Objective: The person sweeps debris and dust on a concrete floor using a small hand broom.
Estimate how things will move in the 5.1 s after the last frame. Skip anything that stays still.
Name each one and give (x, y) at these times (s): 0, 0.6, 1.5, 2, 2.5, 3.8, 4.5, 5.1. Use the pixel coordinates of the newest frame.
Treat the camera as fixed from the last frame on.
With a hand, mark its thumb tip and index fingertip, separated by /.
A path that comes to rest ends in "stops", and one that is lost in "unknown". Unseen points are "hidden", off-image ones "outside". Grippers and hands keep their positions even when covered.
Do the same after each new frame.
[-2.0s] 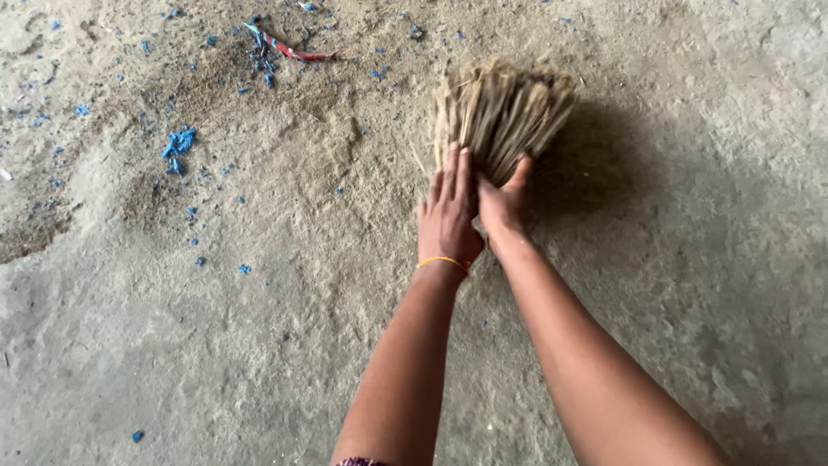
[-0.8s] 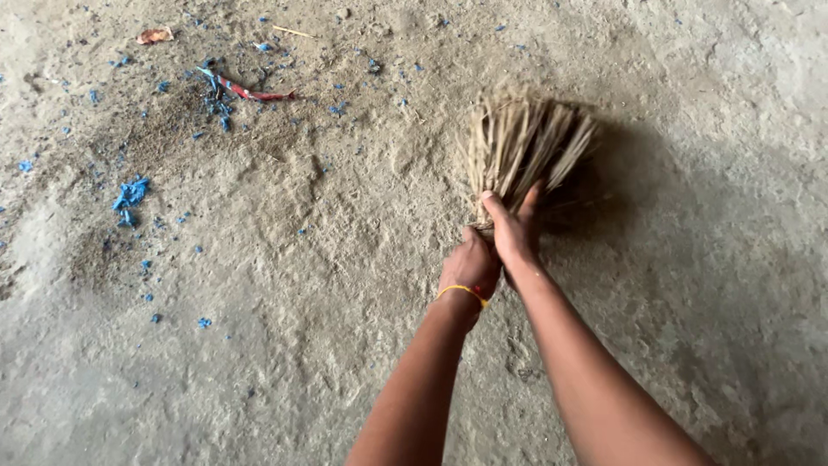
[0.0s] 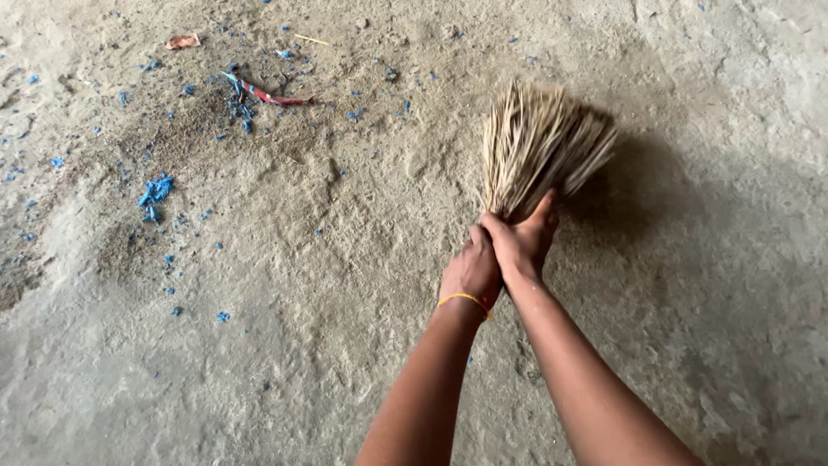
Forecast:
straw hand broom: (532, 172) (478, 159) (533, 146) (500, 162) (524, 132) (550, 166) (634, 179) (574, 134)
left hand: (486, 249)/(479, 243) (467, 249)/(445, 235) (480, 224)/(481, 234) (472, 242)/(455, 231) (491, 226)/(473, 224) (531, 242)/(511, 237) (577, 254)/(560, 237) (557, 210)/(536, 210)
right hand: (487, 221)/(551, 194) (443, 221)/(502, 175) (480, 202)/(553, 166) (458, 212)/(516, 180) (475, 190)/(543, 147) (513, 209)/(571, 171) (573, 216)/(651, 197) (535, 185)/(600, 142)

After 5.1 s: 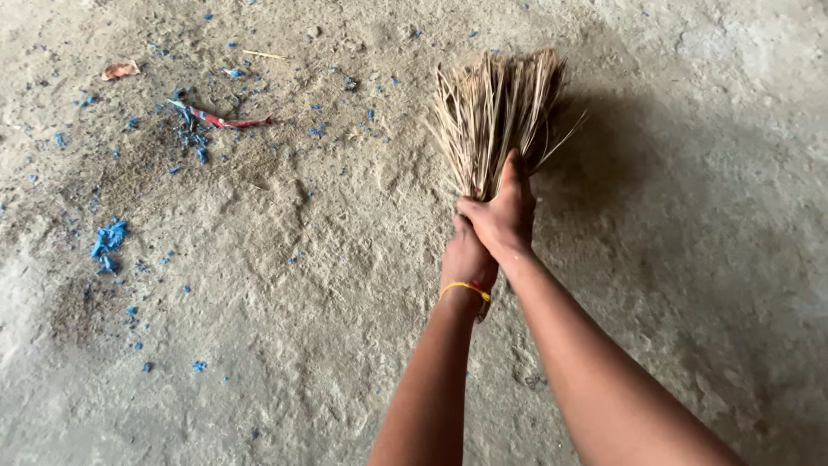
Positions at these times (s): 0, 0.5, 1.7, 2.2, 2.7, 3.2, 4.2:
straw hand broom: (493, 145) (496, 151) (444, 122) (473, 115) (416, 126) (454, 135) (445, 122)
left hand: (486, 224)/(468, 225) (489, 224)/(460, 223) (464, 198)/(450, 213) (483, 198)/(467, 210) (441, 211)/(426, 224) (466, 215)/(448, 223) (465, 202)/(445, 213)
right hand: (463, 199)/(520, 150) (466, 198)/(516, 157) (431, 174)/(458, 125) (454, 164)/(501, 116) (407, 181)/(439, 125) (438, 182)/(479, 133) (426, 166)/(470, 115)

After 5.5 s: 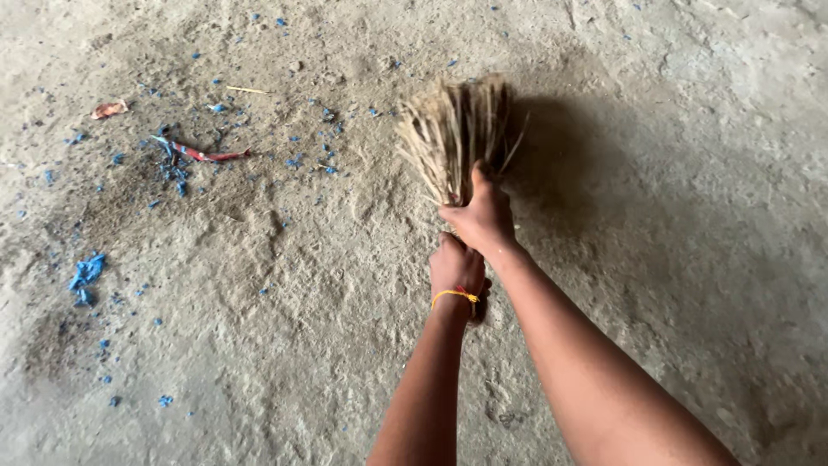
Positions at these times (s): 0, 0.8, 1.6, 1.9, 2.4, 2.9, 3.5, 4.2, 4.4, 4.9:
straw hand broom: (458, 158) (464, 167) (498, 147) (436, 146) (508, 128) (454, 116) (462, 110) (464, 112) (418, 113) (486, 118)
left hand: (477, 229)/(461, 248) (466, 250)/(458, 261) (481, 219)/(476, 229) (439, 236)/(432, 245) (506, 210)/(485, 215) (465, 194)/(451, 206) (468, 160)/(462, 171) (461, 168)/(459, 180) (425, 172)/(426, 182) (474, 166)/(465, 180)
right hand: (444, 208)/(479, 160) (443, 216)/(477, 175) (476, 188)/(513, 153) (420, 201)/(450, 157) (484, 176)/(518, 139) (439, 166)/(472, 120) (471, 146)/(485, 166) (463, 143)/(457, 170) (420, 149)/(423, 178) (482, 141)/(470, 168)

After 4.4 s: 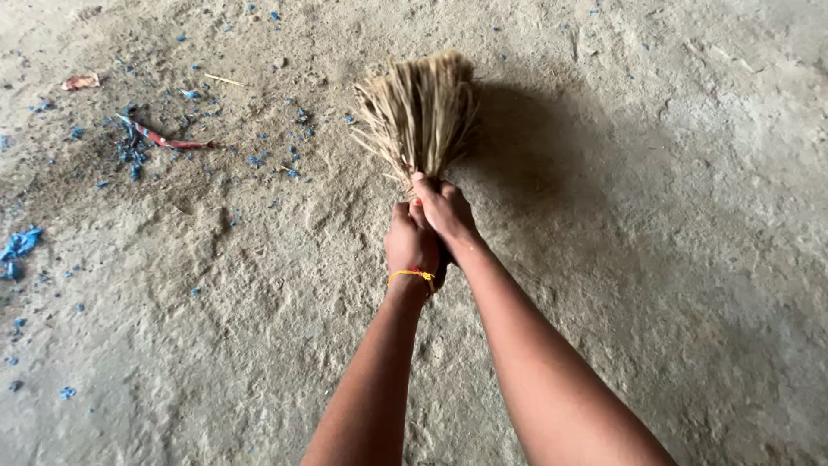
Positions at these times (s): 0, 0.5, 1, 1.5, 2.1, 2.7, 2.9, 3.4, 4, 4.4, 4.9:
straw hand broom: (419, 140) (490, 155) (414, 137) (431, 150) (450, 132) (492, 134) (530, 135) (467, 133) (505, 145) (499, 131) (564, 152)
left hand: (415, 202)/(418, 212) (470, 202)/(461, 214) (406, 207)/(410, 215) (420, 213)/(423, 223) (443, 195)/(442, 208) (483, 190)/(478, 207) (514, 186)/(506, 203) (478, 186)/(478, 206) (496, 200)/(492, 214) (494, 199)/(491, 210) (544, 198)/(533, 214)
right hand: (418, 176)/(418, 206) (481, 178)/(466, 204) (413, 179)/(411, 205) (427, 185)/(426, 209) (449, 168)/(443, 203) (489, 168)/(483, 200) (524, 166)/(512, 195) (483, 164)/(481, 197) (504, 179)/(499, 204) (502, 175)/(495, 200) (552, 184)/(540, 208)

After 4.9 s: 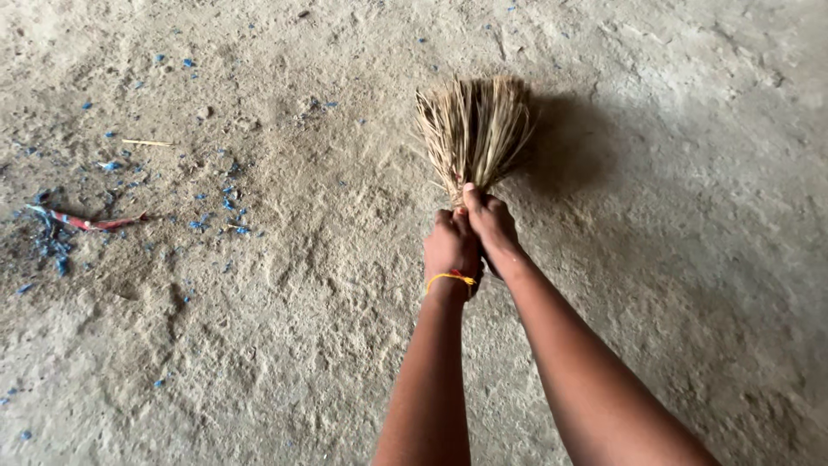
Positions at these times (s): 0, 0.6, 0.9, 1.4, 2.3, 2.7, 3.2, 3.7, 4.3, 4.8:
straw hand broom: (472, 153) (508, 144) (490, 161) (515, 151) (561, 142) (604, 153) (551, 99) (494, 133) (468, 149) (490, 136)
left hand: (460, 206)/(455, 221) (495, 207)/(487, 218) (484, 223)/(480, 236) (509, 220)/(506, 225) (532, 203)/(517, 206) (585, 205)/(566, 214) (543, 162)/(528, 177) (480, 181)/(472, 197) (455, 207)/(447, 226) (469, 190)/(474, 211)
right hand: (468, 185)/(463, 210) (506, 183)/(491, 209) (487, 199)/(480, 225) (515, 192)/(500, 224) (543, 180)/(516, 205) (595, 183)/(577, 204) (546, 137)/(533, 166) (485, 162)/(480, 187) (462, 171)/(453, 195) (491, 163)/(475, 195)

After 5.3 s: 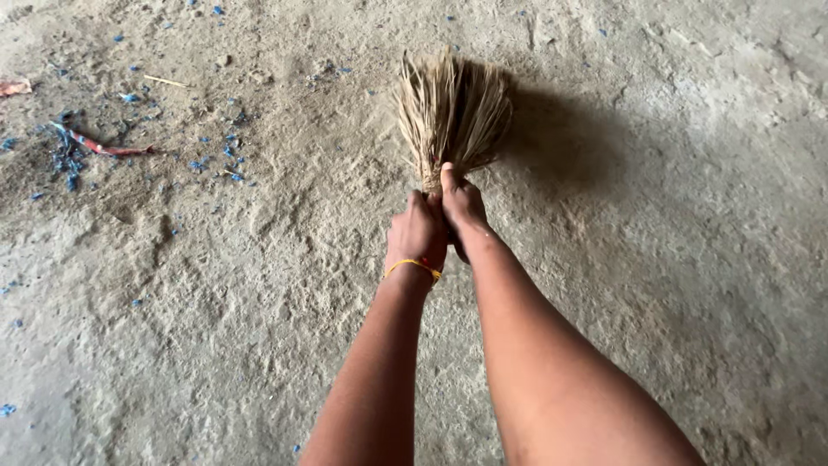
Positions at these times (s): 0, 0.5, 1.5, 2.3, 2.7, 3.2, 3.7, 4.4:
straw hand broom: (449, 133) (558, 165) (553, 158) (597, 168) (549, 128) (640, 180) (607, 151) (532, 125)
left hand: (435, 196)/(427, 210) (513, 211)/(520, 236) (527, 209)/(516, 223) (575, 221)/(563, 234) (549, 187)/(542, 203) (635, 231)/(619, 244) (596, 205)/(586, 223) (527, 179)/(521, 190)
right hand: (448, 163)/(439, 190) (552, 198)/(526, 220) (543, 190)/(529, 206) (589, 198)/(578, 219) (556, 159)/(548, 187) (631, 206)/(622, 237) (602, 187)/(591, 210) (539, 156)/(530, 187)

